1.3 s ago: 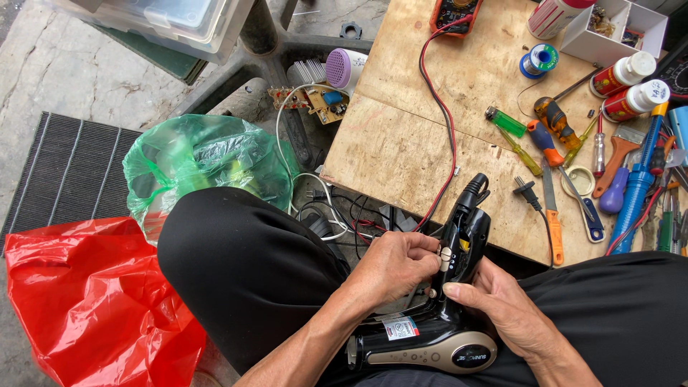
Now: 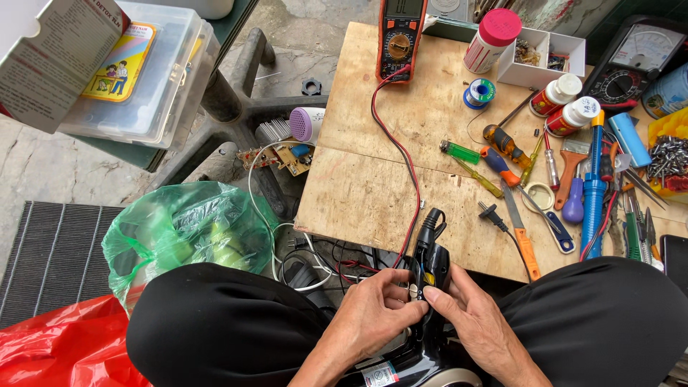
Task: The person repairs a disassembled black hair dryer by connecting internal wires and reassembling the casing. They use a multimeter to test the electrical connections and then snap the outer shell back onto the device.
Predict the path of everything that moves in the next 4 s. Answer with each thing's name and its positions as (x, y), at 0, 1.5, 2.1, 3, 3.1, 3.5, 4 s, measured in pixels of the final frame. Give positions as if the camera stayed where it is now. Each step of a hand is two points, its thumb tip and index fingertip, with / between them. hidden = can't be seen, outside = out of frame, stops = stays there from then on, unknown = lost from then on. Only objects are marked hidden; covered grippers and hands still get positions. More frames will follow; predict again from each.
left hand: (425, 306)/(415, 282) (426, 309)/(425, 309) (423, 310)/(431, 295) (416, 333)/(428, 311) (417, 337)/(432, 311) (417, 297)/(414, 279) (408, 292)/(402, 302)
right hand: (426, 290)/(416, 268) (423, 296)/(412, 259) (423, 295)/(408, 268) (423, 305)/(414, 272) (424, 308)/(416, 268) (419, 309)/(407, 265) (411, 307)/(400, 260)

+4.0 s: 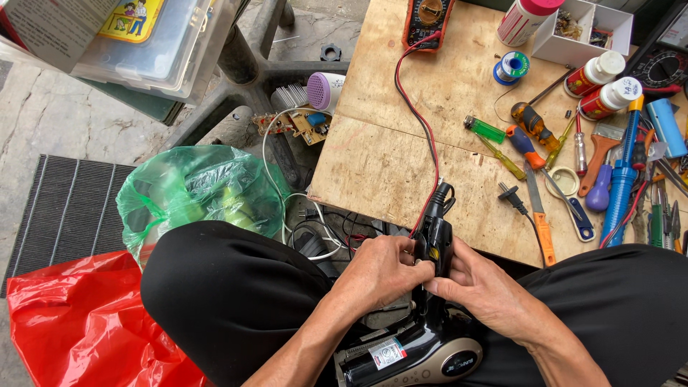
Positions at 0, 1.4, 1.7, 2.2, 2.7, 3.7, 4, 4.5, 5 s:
black hair dryer: (432, 320) (436, 314) (457, 294) (451, 291) (445, 286) (390, 264) (381, 241) (371, 188) (367, 183)
left hand: (424, 268)/(417, 277) (416, 249)/(419, 225) (404, 304)/(367, 248) (394, 290)/(378, 274) (380, 258)/(373, 258) (361, 233)/(375, 246) (359, 238)/(361, 218) (394, 209)/(392, 198) (384, 190)/(391, 192)
right hand: (425, 284)/(416, 237) (439, 279)/(430, 252) (465, 265)/(465, 244) (476, 269)/(473, 252) (454, 266)/(438, 263) (432, 243)/(422, 244) (430, 227)/(426, 229) (414, 197)/(404, 192) (458, 242)/(447, 245)

